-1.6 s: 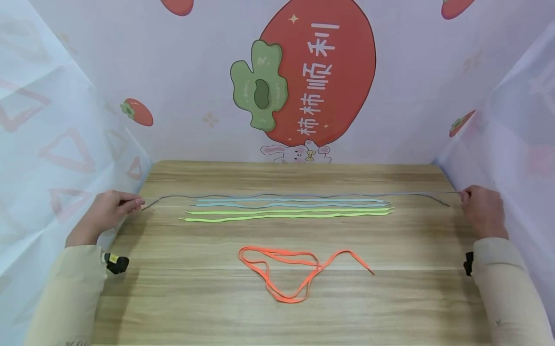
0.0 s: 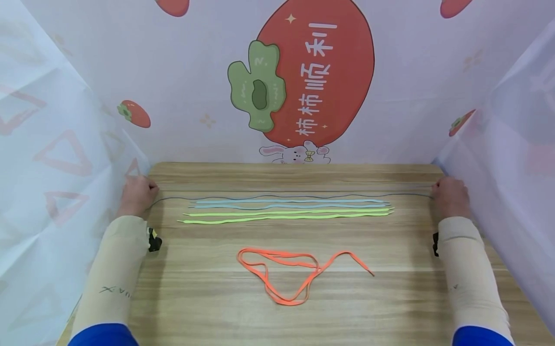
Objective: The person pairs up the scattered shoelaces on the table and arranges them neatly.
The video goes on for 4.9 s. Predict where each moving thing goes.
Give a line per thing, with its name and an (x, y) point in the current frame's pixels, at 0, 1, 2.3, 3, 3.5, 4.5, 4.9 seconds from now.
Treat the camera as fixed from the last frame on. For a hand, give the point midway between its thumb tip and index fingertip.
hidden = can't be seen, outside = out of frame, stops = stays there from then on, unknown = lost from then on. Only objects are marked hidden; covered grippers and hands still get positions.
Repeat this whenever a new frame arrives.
left hand: (150, 189) (153, 194) (242, 247) (273, 290) (278, 295) (260, 268) (247, 261)
right hand: (436, 189) (429, 184) (320, 241) (298, 296) (295, 293) (309, 265) (320, 259)

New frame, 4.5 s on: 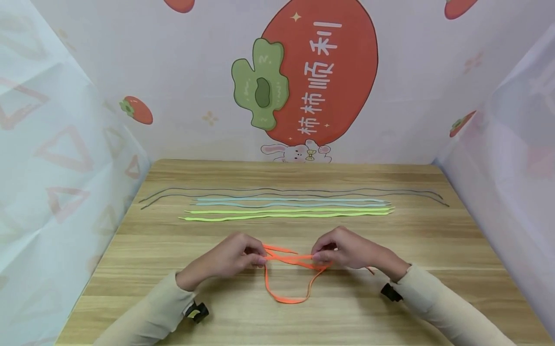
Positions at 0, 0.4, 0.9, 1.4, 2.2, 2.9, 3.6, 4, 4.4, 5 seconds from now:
orange shoelace: (289, 258) (290, 252) (290, 245) (292, 244) (293, 241) (295, 239) (292, 234) (290, 227) stops
left hand: (262, 266) (249, 259) (236, 253) (228, 257) (210, 260) (192, 260) (170, 249) (160, 236) (164, 229) (172, 230)
right hand: (310, 263) (322, 257) (334, 251) (347, 243) (368, 233) (391, 230) (405, 227) (409, 225) (402, 222) (398, 224)

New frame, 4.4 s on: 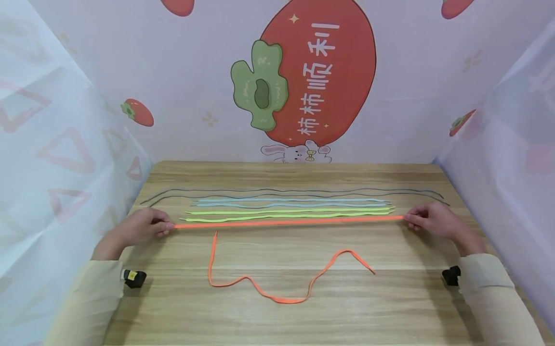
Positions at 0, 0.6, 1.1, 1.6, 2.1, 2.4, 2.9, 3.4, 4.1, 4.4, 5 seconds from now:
orange shoelace: (287, 301) (287, 301) (287, 301) (287, 301) (287, 301) (287, 301) (287, 301) (287, 301) (293, 301) (297, 293) (296, 284)
left hand: (165, 230) (173, 231) (175, 230) (177, 229) (186, 224) (209, 235) (243, 258) (256, 285) (279, 302) (291, 299) (286, 289)
right hand: (403, 221) (398, 223) (397, 223) (399, 223) (389, 223) (368, 225) (338, 243) (314, 274) (308, 294) (303, 293) (299, 288)

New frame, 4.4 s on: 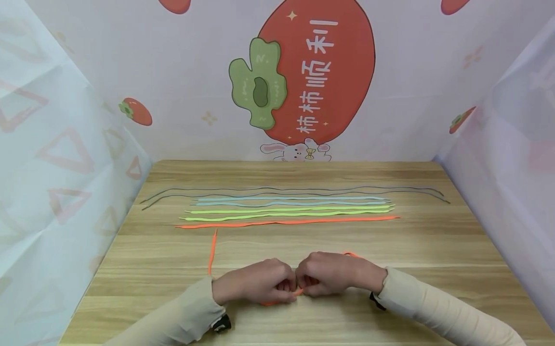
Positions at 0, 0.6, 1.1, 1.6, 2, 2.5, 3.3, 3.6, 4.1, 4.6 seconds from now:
orange shoelace: (297, 292) (296, 282) (293, 278) (292, 273) (290, 268) (292, 262) (295, 256) (295, 253) (293, 245) (290, 238)
left hand: (290, 298) (285, 288) (271, 284) (255, 279) (241, 277) (231, 274) (216, 271) (206, 270) (185, 264) (169, 253)
right hand: (302, 292) (298, 286) (306, 282) (320, 273) (330, 266) (346, 260) (371, 248) (382, 243) (399, 236) (403, 232)

